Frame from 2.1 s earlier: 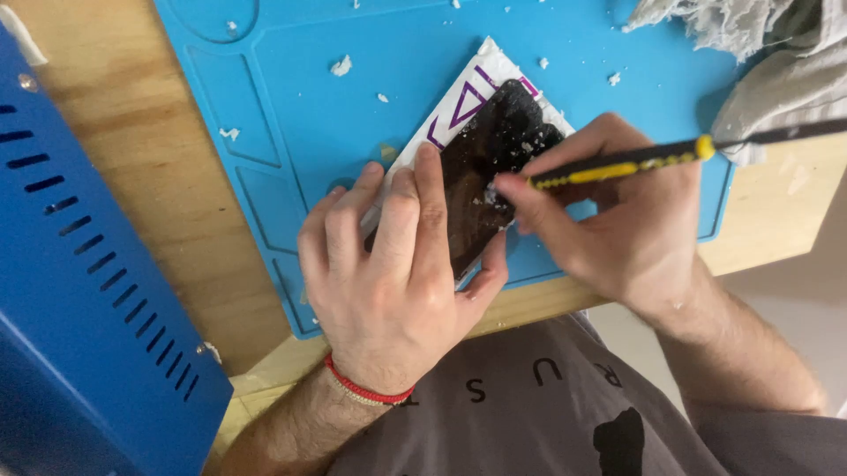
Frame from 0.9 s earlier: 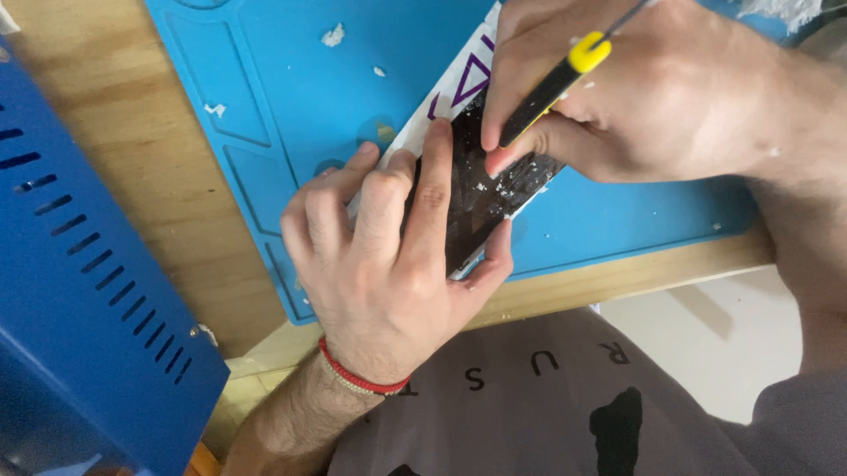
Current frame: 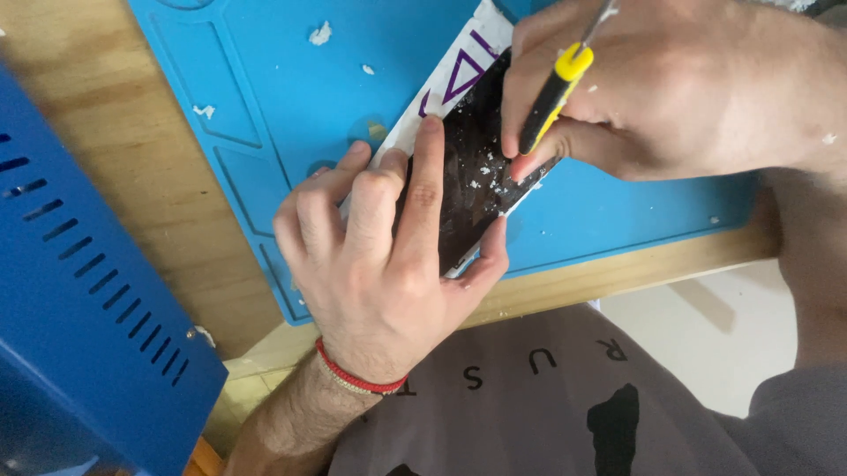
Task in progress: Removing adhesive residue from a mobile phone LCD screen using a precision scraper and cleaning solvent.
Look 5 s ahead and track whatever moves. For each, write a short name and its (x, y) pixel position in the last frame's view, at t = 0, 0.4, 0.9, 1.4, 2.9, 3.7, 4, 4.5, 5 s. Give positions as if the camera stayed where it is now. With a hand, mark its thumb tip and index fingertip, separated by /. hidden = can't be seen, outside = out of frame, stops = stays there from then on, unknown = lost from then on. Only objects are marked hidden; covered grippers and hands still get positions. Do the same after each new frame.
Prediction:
black and yellow precision scraper: (556, 95) (562, 109) (696, 110) (663, 161) (644, 197) (692, 169) (662, 173) (720, 149) (652, 223)
black phone LCD screen: (454, 188) (455, 189) (455, 182) (462, 182) (464, 176) stops
left hand: (495, 211)/(432, 128) (493, 209)/(433, 125) (495, 206)/(445, 112) (494, 203)/(446, 111) (489, 204)/(427, 106) stops
right hand: (515, 145)/(521, 154) (516, 161)/(524, 161) (542, 108)/(578, 115) (523, 144)/(551, 151) (490, 200)/(512, 202) (540, 157)/(575, 156) (514, 182)/(540, 183) (563, 135)/(610, 141) (519, 201)/(550, 201)

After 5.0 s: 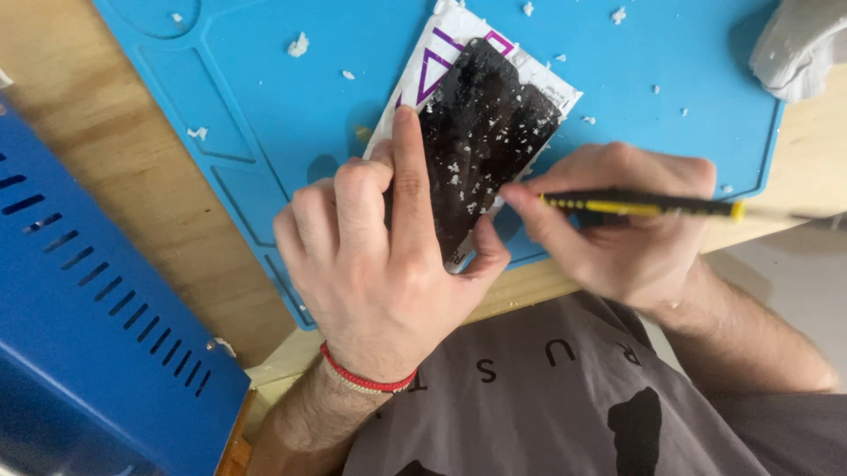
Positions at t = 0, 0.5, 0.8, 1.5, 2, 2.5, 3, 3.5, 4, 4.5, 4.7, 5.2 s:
black and yellow precision scraper: (642, 205) (703, 166) (689, 163) (659, 174) (650, 174) (837, 109) (713, 99) (589, 14) outside (550, 144) (533, 134) (552, 73)
black phone LCD screen: (449, 175) (449, 175) (449, 174) (455, 170) (455, 171) (451, 179) (452, 230) (410, 234) (330, 194) (316, 197) stops
white packet with purple lettering: (422, 104) (422, 104) (422, 104) (422, 104) (422, 104) (422, 104) (422, 104) (422, 104) (426, 120) (424, 132) stops
left hand: (477, 199)/(401, 109) (474, 205)/(400, 112) (473, 205)/(400, 112) (475, 202)/(401, 109) (476, 201)/(403, 110) (499, 197)/(408, 110) (516, 199)/(427, 120) (462, 240)/(426, 141) (445, 244)/(392, 128) (426, 223)/(387, 138) (434, 235)/(385, 144) (435, 242)/(386, 139)
right hand: (506, 194)/(538, 191) (551, 144)/(594, 157) (539, 144)/(578, 156) (510, 170)/(540, 171) (502, 169)/(530, 167) (740, 111)/(713, 92) (551, 128)/(599, 122) (503, 135)/(523, 81) (495, 111)/(527, 65) (447, 207)/(466, 180) (434, 205)/(449, 183) (430, 154)/(458, 120)

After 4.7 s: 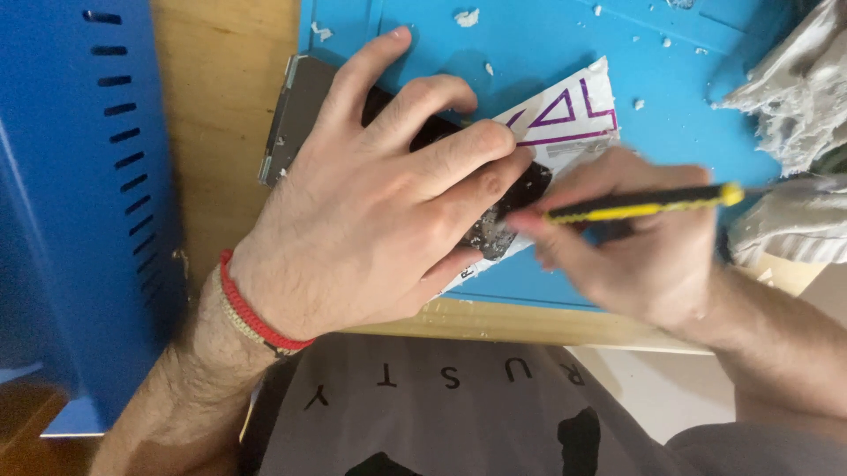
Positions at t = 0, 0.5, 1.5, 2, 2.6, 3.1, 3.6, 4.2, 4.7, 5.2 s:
black and yellow precision scraper: (641, 205) (685, 168) (712, 158) (676, 203) (684, 208) (706, 191) (702, 191) (702, 191) (687, 205) (670, 219)
left hand: (488, 248)/(507, 149) (482, 254)/(512, 145) (471, 257)/(511, 148) (475, 255)/(512, 146) (479, 257)/(514, 150) (469, 260)/(514, 153) (473, 258)/(515, 152) (473, 255)/(517, 144) stops
right hand: (509, 222)/(537, 209) (533, 177)/(574, 162) (560, 160)/(613, 153) (538, 210)/(573, 197) (542, 211)/(562, 197) (565, 185)/(599, 174) (556, 182)/(587, 198) (555, 187)/(578, 194) (549, 208)/(571, 196) (524, 217)/(547, 241)

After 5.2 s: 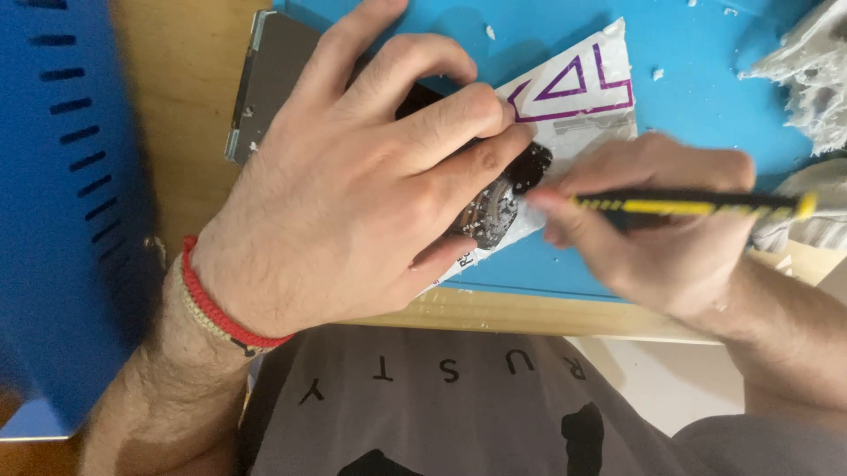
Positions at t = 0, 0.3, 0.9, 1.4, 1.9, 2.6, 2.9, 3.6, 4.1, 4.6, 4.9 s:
black and yellow precision scraper: (686, 204) (715, 173) (646, 244) (709, 218) (659, 263) (657, 226) (638, 241) (709, 206) (751, 104) (687, 119) (691, 116)
black phone LCD screen: (388, 128) (386, 130) (386, 130) (382, 130) (380, 146) (382, 138) (382, 141) (385, 145) (408, 196) (397, 190) (395, 190)
left hand: (472, 238)/(517, 113) (472, 244)/(509, 117) (474, 239)/(506, 119) (467, 247)/(508, 117) (497, 227)/(512, 145) (478, 224)/(490, 142) (477, 221)/(489, 143) (487, 205)/(488, 133) (515, 196)/(441, 98) (501, 203)/(441, 95) (501, 205)/(440, 97)
right hand: (524, 203)/(549, 229) (551, 159)/(575, 171) (519, 233)/(521, 228) (549, 199)/(568, 199) (537, 270)/(534, 250) (522, 224)/(544, 230) (508, 240)/(529, 241) (548, 201)/(553, 219) (582, 139)/(622, 120) (554, 159)/(559, 167) (554, 136)/(558, 168)

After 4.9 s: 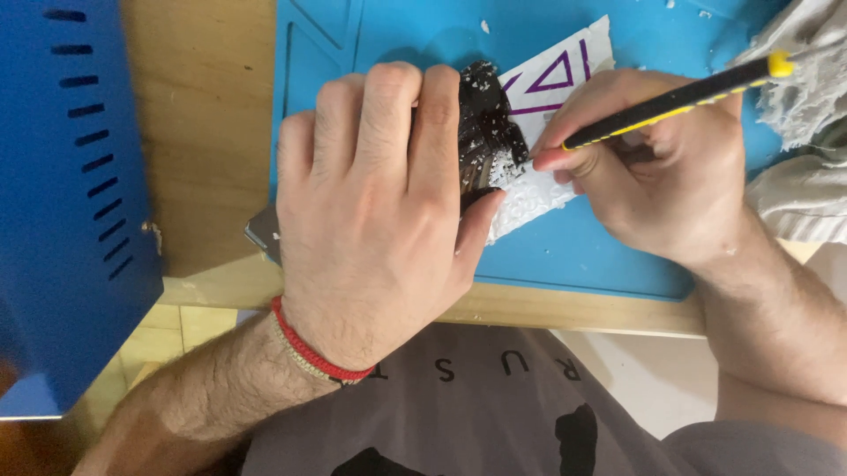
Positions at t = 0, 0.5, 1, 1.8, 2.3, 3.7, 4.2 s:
black and yellow precision scraper: (670, 106) (686, 108) (689, 92) (700, 134) (709, 121) (812, 64) (697, 164)
black phone LCD screen: (390, 177) (392, 177) (391, 178) (434, 202) (434, 202) (469, 202) (436, 171)
white packet with purple lettering: (532, 132) (532, 132) (532, 132) (532, 132) (532, 132) (572, 117) (552, 148)
left hand: (492, 194)/(435, 84) (493, 193)/(435, 87) (489, 191)/(432, 86) (523, 183)/(435, 83) (515, 184)/(438, 84) (510, 217)/(449, 138) (467, 258)/(506, 135)
right hand: (542, 126)/(546, 157) (559, 106)/(552, 142) (543, 106)/(555, 131) (545, 145)/(565, 157) (555, 122)/(571, 126) (636, 47)/(697, 56) (571, 168)/(604, 152)

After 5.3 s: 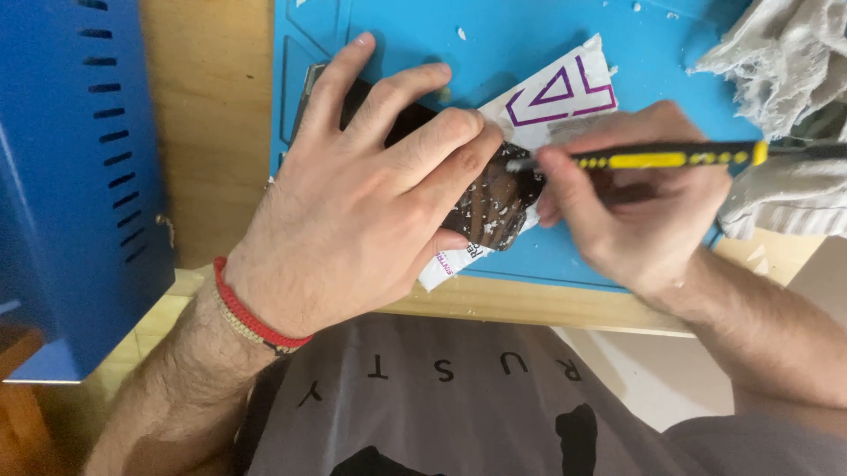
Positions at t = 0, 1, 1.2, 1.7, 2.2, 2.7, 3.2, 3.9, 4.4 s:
black and yellow precision scraper: (664, 156) (622, 180) (614, 187) (643, 174) (823, 90) (694, 110) (658, 148) (615, 173) (689, 106)
black phone LCD screen: (417, 159) (415, 154) (409, 153) (410, 153) (480, 209) (489, 219) (480, 214) (478, 216) (489, 215)
white packet with purple lettering: (524, 140) (524, 140) (524, 140) (524, 140) (565, 146) (546, 122) stops
left hand: (457, 244)/(482, 124) (459, 241)/(480, 127) (456, 243)/(477, 127) (457, 243)/(481, 125) (540, 261)/(457, 117) (505, 259)/(455, 169) (511, 251)/(462, 165) stops
right hand: (543, 153)/(557, 147) (509, 182)/(519, 184) (501, 187)/(516, 190) (519, 155)/(526, 166) (671, 87)/(703, 89) (562, 97)/(594, 100) (535, 137)/(572, 130) (498, 157)/(531, 158) (555, 86)/(589, 96)

